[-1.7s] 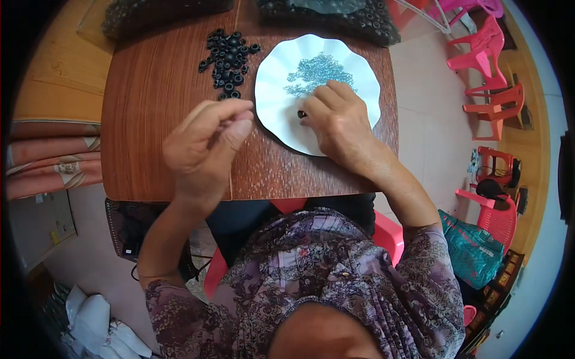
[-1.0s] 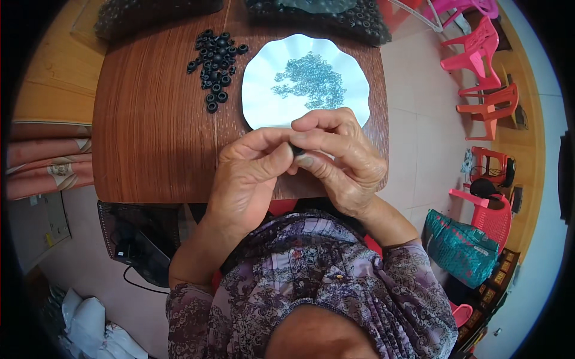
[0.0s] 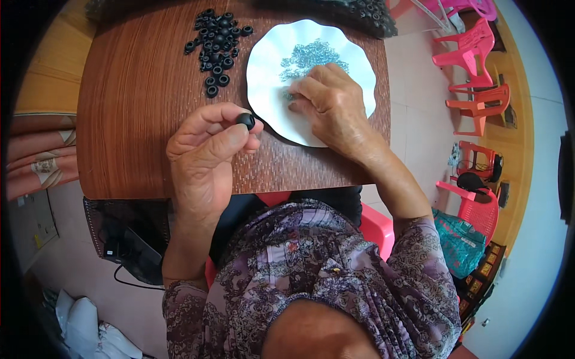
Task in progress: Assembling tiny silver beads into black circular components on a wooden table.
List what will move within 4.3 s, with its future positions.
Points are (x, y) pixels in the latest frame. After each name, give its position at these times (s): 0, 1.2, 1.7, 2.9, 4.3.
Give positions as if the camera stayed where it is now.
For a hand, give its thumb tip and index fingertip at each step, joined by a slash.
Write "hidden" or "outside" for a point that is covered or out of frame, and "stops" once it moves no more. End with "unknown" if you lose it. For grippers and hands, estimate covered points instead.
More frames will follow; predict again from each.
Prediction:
black round plastic shell: (245, 121) (293, 91) (298, 81) (285, 114) (184, 113)
tiny silver spring: hidden (304, 103) (314, 100) (292, 115) (187, 112)
left hand: (235, 131)/(239, 110) (297, 100)/(289, 83) (298, 93)/(295, 80) (277, 116)/(282, 103) (178, 115)/(181, 106)
right hand: (303, 99)/(298, 91) (306, 110)/(312, 97) (319, 107)/(326, 99) (299, 124)/(301, 113) (208, 33)/(189, 31)

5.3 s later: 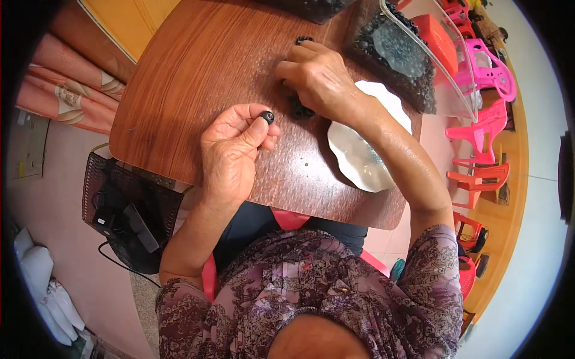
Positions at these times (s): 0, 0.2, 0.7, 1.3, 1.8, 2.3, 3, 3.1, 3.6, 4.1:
black round plastic shell: (266, 118) (267, 119) (328, 142) (354, 168) (351, 170) (348, 173) (342, 173) (341, 173) (337, 163) (338, 162)
small black plastic plunger: hidden (300, 91) (365, 153) (371, 170) (361, 171) (356, 174) hidden hidden hidden hidden
tiny silver spring: (270, 117) (270, 119) (330, 142) (356, 168) hidden hidden hidden hidden hidden hidden
left hand: (261, 118)/(265, 110) (262, 120)/(265, 111) (322, 142)/(325, 132) (348, 167)/(352, 159) (349, 173)/(349, 159) (345, 175)/(346, 164) (337, 167)/(343, 165) (337, 168)/(342, 165) (330, 159)/(335, 153) (326, 158)/(333, 157)
right hand: (294, 79)/(284, 74) (305, 96)/(301, 87) (368, 161)/(367, 144) (373, 177)/(376, 167) (362, 175)/(367, 168) (359, 173)/(367, 168) (342, 176)/(357, 162) (342, 175)/(354, 162) (337, 168)/(349, 153) (336, 166)/(350, 146)

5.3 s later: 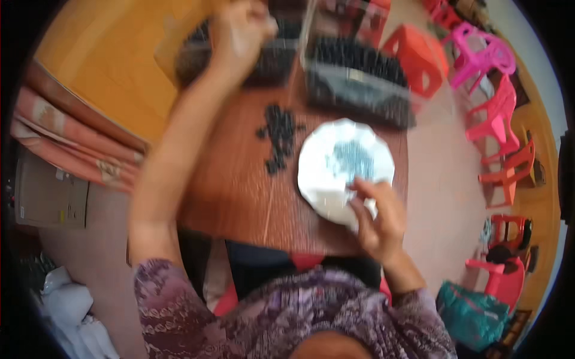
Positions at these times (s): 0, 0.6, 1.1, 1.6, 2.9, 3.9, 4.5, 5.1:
black round plastic shell: hidden (263, 127) (263, 119) (277, 143) (307, 167) (297, 186) (297, 181) (310, 177)
left hand: (273, 29)/(268, 22) (247, 124)/(252, 115) (260, 120)/(258, 113) (266, 141)/(280, 142) (305, 168)/(307, 161) (287, 183)/(299, 185) (287, 178)/(298, 178) (300, 173)/(311, 176)
right hand: (353, 196)/(359, 175) (357, 192)/(355, 183) (352, 188)/(350, 179) (320, 174)/(318, 159) (316, 180)/(323, 170) (344, 170)/(345, 164) (342, 169)/(342, 165) (336, 164)/(332, 157)

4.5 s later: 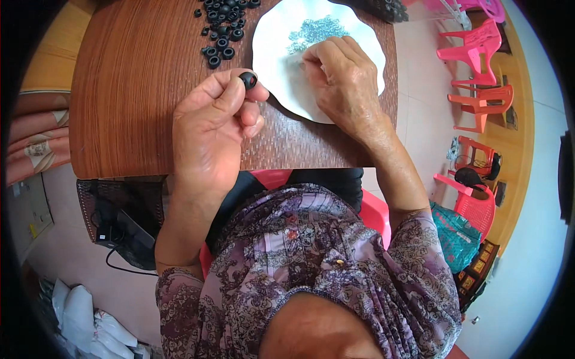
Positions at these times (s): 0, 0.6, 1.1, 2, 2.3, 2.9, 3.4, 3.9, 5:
black round plastic shell: (248, 80) (268, 71) (292, 77) (284, 52) (295, 47) (291, 65) (296, 80) (307, 90) (307, 95)
small black plastic plunger: hidden hidden hidden (279, 86) (287, 85) (331, 79) (331, 85) (321, 91) (316, 89)
tiny silver spring: hidden hidden (300, 76) (288, 50) (299, 46) (297, 65) (302, 80) hidden hidden
left hand: (232, 77)/(250, 75) (252, 66)/(269, 69) (276, 70)/(293, 76) (269, 49)/(296, 50) (272, 48)/(303, 46) (277, 63)/(296, 59) (280, 79)/(299, 72) (293, 88)/(306, 79) (299, 90)/(301, 85)
right hand: (312, 62)/(312, 57) (301, 56)/(296, 47) (308, 83)/(311, 72) (333, 80)/(335, 68) (306, 90)/(297, 71) (333, 88)/(334, 65) (330, 95)/(332, 70) (324, 96)/(330, 89) (321, 93)/(322, 81)

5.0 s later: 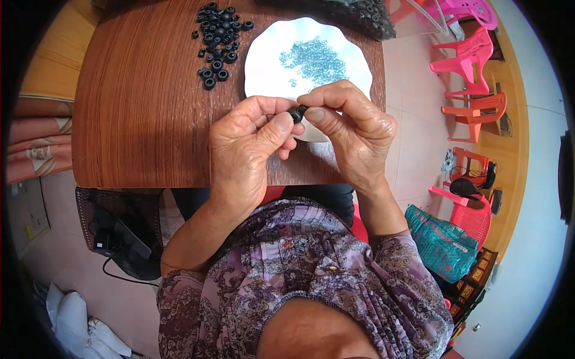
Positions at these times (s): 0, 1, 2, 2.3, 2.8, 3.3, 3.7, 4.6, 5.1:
black round plastic shell: hidden hidden hidden hidden hidden hidden hidden (236, 98) (227, 111)
right hand: (308, 113)/(308, 102) (308, 120)/(311, 104) (295, 125)/(307, 104) (295, 129)/(297, 112) (320, 121)/(326, 94) (325, 106)/(328, 93) (320, 114)/(322, 104) (246, 104)/(244, 85) (238, 116)/(228, 98)

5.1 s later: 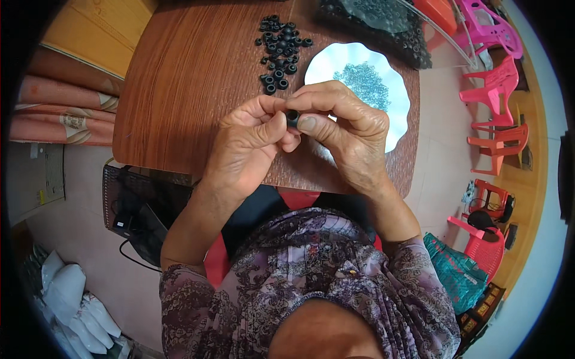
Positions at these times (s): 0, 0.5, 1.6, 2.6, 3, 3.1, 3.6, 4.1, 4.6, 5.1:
black round plastic shell: (292, 118) (267, 129) (301, 120) (350, 143) (347, 143) (347, 143) (339, 138) (323, 129) (315, 127) (313, 127)
small black plastic plunger: hidden hidden hidden (369, 137) (360, 145) (358, 145) (366, 136) (352, 125) (341, 117) (341, 117)
left hand: (275, 110)/(288, 107) (263, 128)/(266, 121) (295, 122)/(298, 112) (347, 147)/(348, 133) (343, 144)/(344, 132) (344, 147)/(344, 133) (337, 140)/(339, 128) (319, 129)/(322, 120) (312, 127)/(314, 117) (308, 127)/(310, 117)
right hand: (300, 123)/(296, 106) (293, 72)/(286, 59) (324, 108)/(326, 95) (366, 143)/(369, 130) (358, 150)/(364, 139) (357, 150)/(362, 140) (364, 144)/(371, 131) (360, 103)/(359, 98) (352, 105)/(353, 99) (353, 94)/(347, 84)

